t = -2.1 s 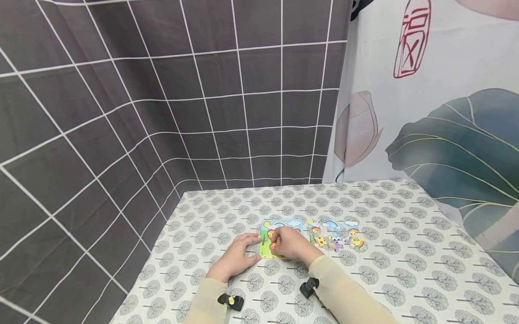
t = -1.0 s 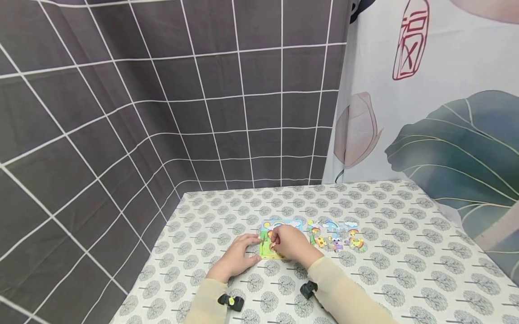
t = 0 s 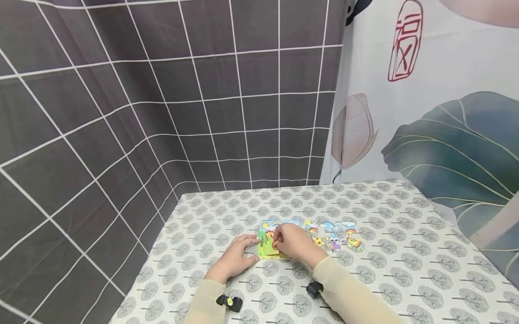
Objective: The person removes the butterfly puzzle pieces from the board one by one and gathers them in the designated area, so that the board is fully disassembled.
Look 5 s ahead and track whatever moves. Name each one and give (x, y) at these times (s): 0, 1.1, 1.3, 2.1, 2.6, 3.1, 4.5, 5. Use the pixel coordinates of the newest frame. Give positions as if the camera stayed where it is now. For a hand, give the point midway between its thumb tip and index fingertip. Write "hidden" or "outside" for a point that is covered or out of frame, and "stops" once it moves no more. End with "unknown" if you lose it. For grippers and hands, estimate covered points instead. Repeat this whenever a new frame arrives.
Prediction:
green corner puzzle piece with left wing tip: (270, 249) (302, 254) (306, 254) (316, 257) (316, 257) (315, 257) hidden hidden
right hand: (279, 246) (309, 253) (314, 254) (324, 257) (324, 257) (324, 257) (302, 250) (290, 249)

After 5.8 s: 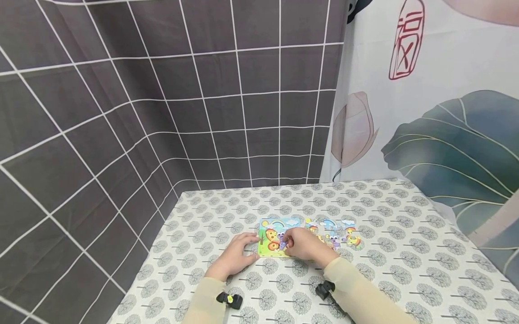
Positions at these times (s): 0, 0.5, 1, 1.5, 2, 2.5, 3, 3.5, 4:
edge puzzle piece with purple butterfly body: (281, 250) (280, 250) (280, 250) (280, 249) (280, 248) (280, 247) (284, 248) (293, 247) (309, 247)
right hand: (287, 250) (290, 248) (290, 248) (290, 247) (290, 247) (290, 247) (293, 246) (303, 247) (320, 247)

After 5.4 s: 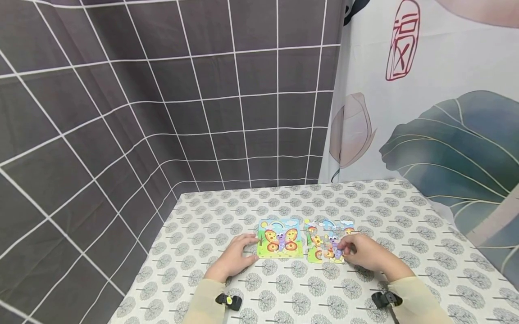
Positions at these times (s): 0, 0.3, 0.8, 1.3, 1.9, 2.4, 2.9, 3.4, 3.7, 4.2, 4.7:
right hand: (345, 257) (346, 258) (345, 260) (344, 258) (325, 250) (304, 246) (294, 246) (294, 249) (295, 248) (295, 247) (297, 244)

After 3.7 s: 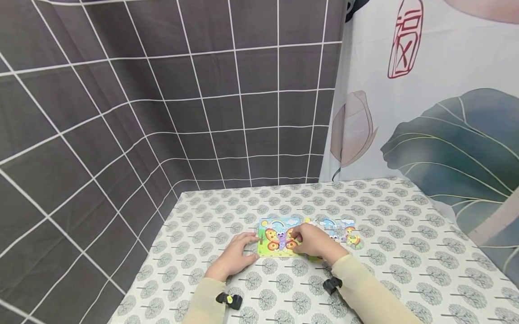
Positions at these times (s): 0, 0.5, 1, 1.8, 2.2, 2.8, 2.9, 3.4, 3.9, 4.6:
corner puzzle piece with orange right wing: (293, 248) (292, 245) (294, 245) (294, 245) (301, 247) (324, 249) (328, 250) (347, 251) (361, 257) (361, 259)
right hand: (295, 247) (296, 246) (297, 243) (301, 238) (309, 238) (329, 240) (334, 242) (356, 243) (368, 251) (367, 254)

